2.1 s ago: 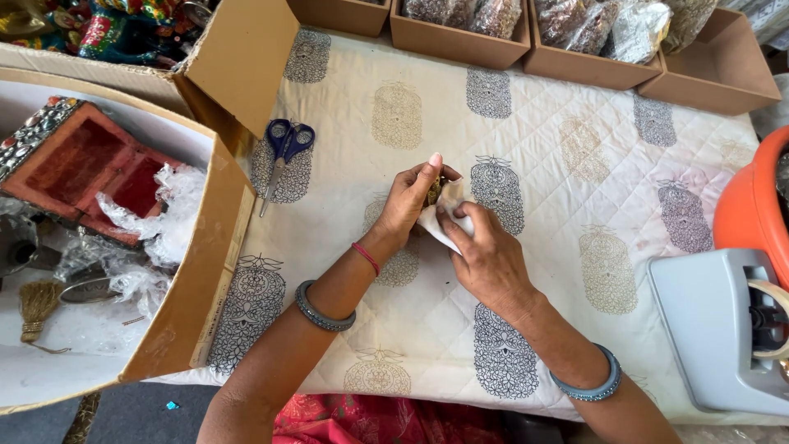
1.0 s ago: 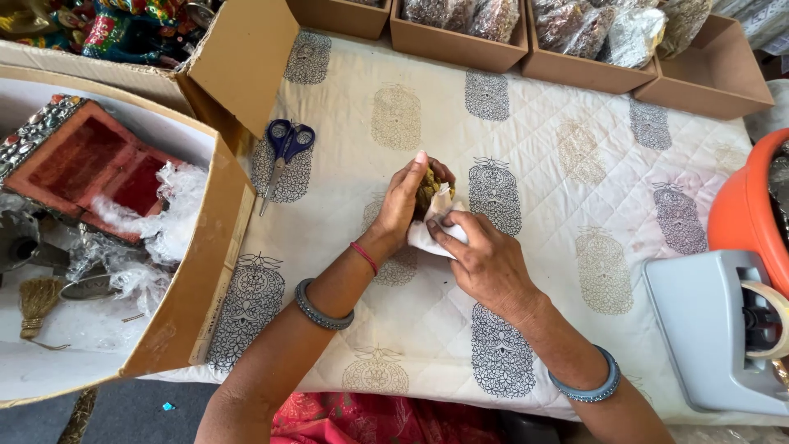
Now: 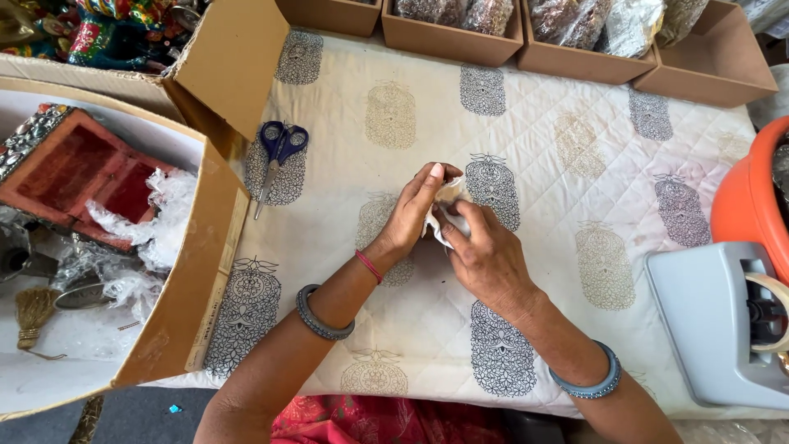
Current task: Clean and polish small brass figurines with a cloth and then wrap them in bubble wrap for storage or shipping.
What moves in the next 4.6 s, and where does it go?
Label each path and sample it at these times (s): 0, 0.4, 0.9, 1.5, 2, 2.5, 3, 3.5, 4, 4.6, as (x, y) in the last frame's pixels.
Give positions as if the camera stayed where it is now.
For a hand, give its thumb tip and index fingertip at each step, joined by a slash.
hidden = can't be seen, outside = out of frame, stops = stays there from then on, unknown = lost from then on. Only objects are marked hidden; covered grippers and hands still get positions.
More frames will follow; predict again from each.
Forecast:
small brass figurine: hidden hidden hidden (427, 183) (429, 192) (423, 199) (425, 205) (429, 219) (431, 211) (432, 212)
white polishing cloth: (445, 213) (447, 223) (446, 225) (436, 219) (464, 224) (454, 209) (451, 218) (476, 218) (464, 225) (464, 224)
left hand: (437, 168)/(459, 179) (449, 178)/(465, 185) (451, 177)/(467, 186) (409, 151)/(440, 162) (420, 152)/(448, 157) (402, 149)/(435, 155) (424, 155)/(447, 175) (444, 173)/(458, 192) (459, 191)/(452, 183) (450, 197)/(454, 183)
right hand: (453, 242)/(441, 216) (449, 244)/(441, 228) (452, 247)/(440, 228) (455, 244)/(429, 223) (471, 229)/(461, 209) (462, 237)/(462, 206) (456, 249)/(455, 227) (479, 218)/(479, 196) (461, 230)/(461, 210) (463, 232)/(461, 215)

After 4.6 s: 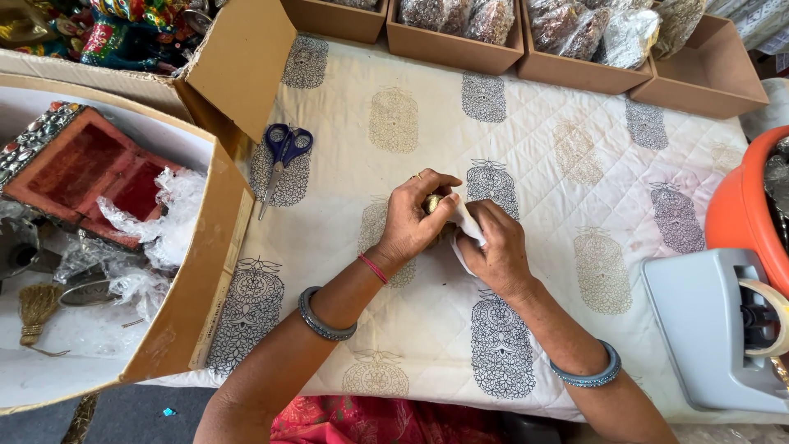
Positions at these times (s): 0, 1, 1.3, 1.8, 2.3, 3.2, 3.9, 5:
small brass figurine: (435, 212) (437, 212) (435, 217) (433, 229) (432, 231) (433, 211) (425, 205) (436, 193)
white polishing cloth: (466, 224) (466, 224) (465, 224) (474, 211) (459, 229) (478, 198) (469, 188) (444, 217)
left hand: (454, 198)/(458, 185) (459, 190)/(459, 184) (451, 195)/(458, 181) (435, 207)/(461, 147) (445, 185)/(441, 145) (439, 172)/(446, 184) (421, 163)/(433, 176) (432, 167)/(448, 172)
right hand: (465, 233)/(463, 216) (464, 233)/(464, 212) (462, 235)/(465, 212) (465, 220)/(476, 189) (440, 246)/(454, 226) (474, 215)/(481, 202) (481, 214)/(476, 193) (449, 236)/(433, 215)

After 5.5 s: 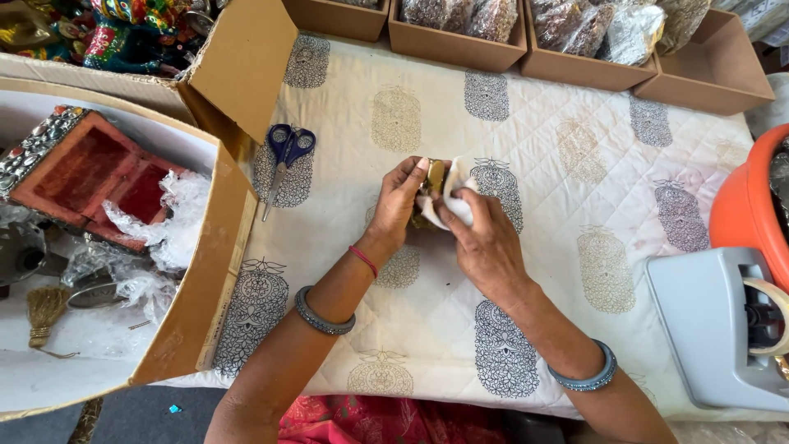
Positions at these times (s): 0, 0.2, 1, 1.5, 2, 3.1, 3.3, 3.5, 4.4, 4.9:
small brass figurine: (432, 189) (426, 195) (433, 198) (470, 190) (471, 185) (447, 184) (452, 186) (453, 186) (438, 179) (448, 176)
white polishing cloth: (451, 202) (455, 216) (601, 225) stops
left hand: (427, 162)/(445, 168) (417, 158)/(436, 165) (425, 160)/(445, 166) (449, 170)/(454, 146) (464, 211)/(456, 187) (443, 207)/(437, 182) (445, 206)/(439, 181) (449, 206)/(441, 182) (433, 206)/(425, 194) (439, 205)/(435, 191)
right hand: (465, 228)/(433, 202) (469, 234)/(457, 223) (443, 240)/(464, 185) (477, 219)/(476, 189) (484, 212)/(481, 195) (482, 213)/(496, 182) (488, 213)/(501, 186) (482, 217)/(492, 182) outside/(727, 440) outside

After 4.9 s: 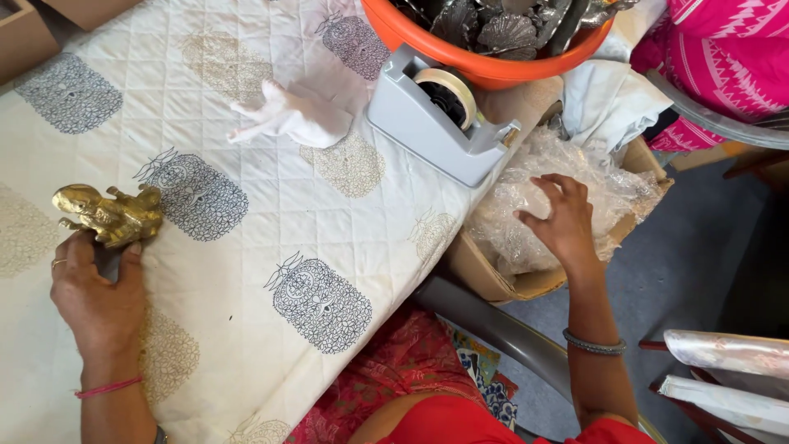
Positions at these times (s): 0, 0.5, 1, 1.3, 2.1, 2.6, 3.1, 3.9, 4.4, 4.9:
small brass figurine: (113, 215) (110, 220) (75, 216) stops
clear bubble wrap sheet: hidden (554, 198) (541, 215) (481, 266) (388, 279) (148, 308) (87, 311) (101, 299) (107, 320) (113, 314)
left hand: (133, 253)/(108, 249) (132, 258)/(103, 249) (138, 272)/(95, 271) (473, 313)/(455, 215) (348, 291)/(357, 228) (106, 346)/(66, 279) (18, 360)/outside outside (55, 327)/outside (26, 343)/outside
right hand: (519, 210)/(533, 181) (590, 170)/(590, 169) (574, 182)/(575, 174) (506, 244)/(498, 219) (493, 211)/(495, 195) (309, 235)/(283, 195) (65, 279)/(46, 252) (101, 215)/(85, 198) (100, 261)/(74, 249) (103, 243)/(68, 223)

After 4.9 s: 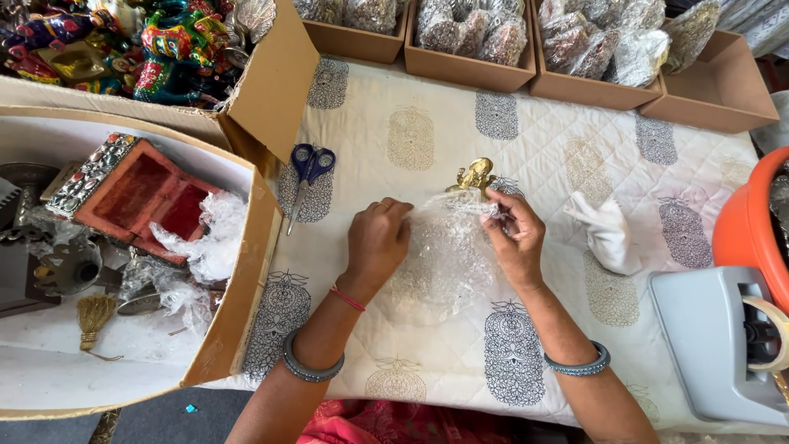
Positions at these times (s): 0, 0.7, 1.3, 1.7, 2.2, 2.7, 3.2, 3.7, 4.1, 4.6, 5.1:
clear bubble wrap sheet: (446, 250) (428, 248) (437, 248) (418, 243) (454, 241) (450, 233) (469, 216) (487, 194) (483, 184) (484, 188) (494, 197)
left hand: (410, 222)/(409, 203) (384, 200)/(380, 197) (379, 192)/(373, 192) (383, 192)/(375, 193) (402, 208)/(393, 191) (389, 190)/(389, 199) (411, 192)/(387, 154) (434, 177)/(442, 135) (433, 170)/(440, 144) (454, 162)/(457, 139) (493, 195)/(497, 152)
right hand: (483, 216)/(488, 194) (454, 233)/(456, 227) (487, 221)/(483, 203) (447, 250)/(440, 208) (509, 196)/(501, 195) (518, 192)/(514, 203) (536, 191)/(531, 196) (551, 184)/(541, 199) (536, 178)/(530, 188) (532, 191)/(528, 191) (536, 187)/(541, 178)

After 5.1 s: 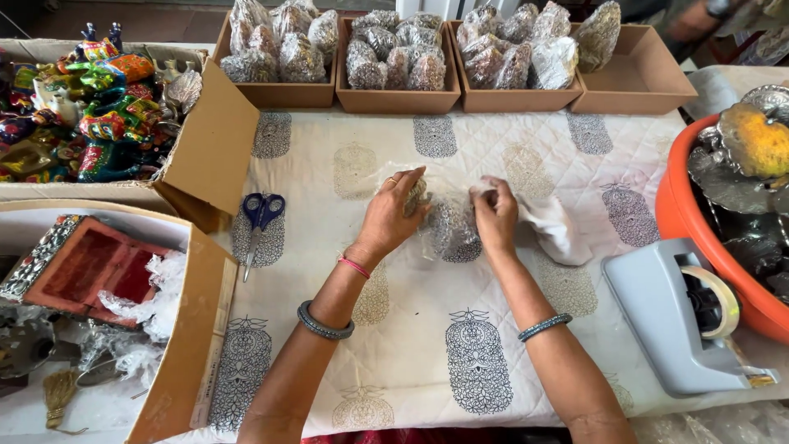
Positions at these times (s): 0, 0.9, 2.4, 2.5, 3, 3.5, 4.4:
clear bubble wrap sheet: (434, 210) (421, 209) (421, 213) (417, 213) (416, 212) (412, 211) (420, 203)
left hand: (428, 208)/(421, 168) (408, 217)/(400, 174) (395, 207)/(398, 185) (395, 207)/(396, 186) (388, 213)/(392, 185) (383, 224)/(383, 158) (419, 235)/(389, 172)
right hand: (476, 193)/(478, 184) (446, 197)/(442, 194) (437, 201)/(449, 168) (427, 209)/(437, 176) (428, 230)/(433, 204) (429, 232)/(434, 203) (419, 217)/(436, 178)

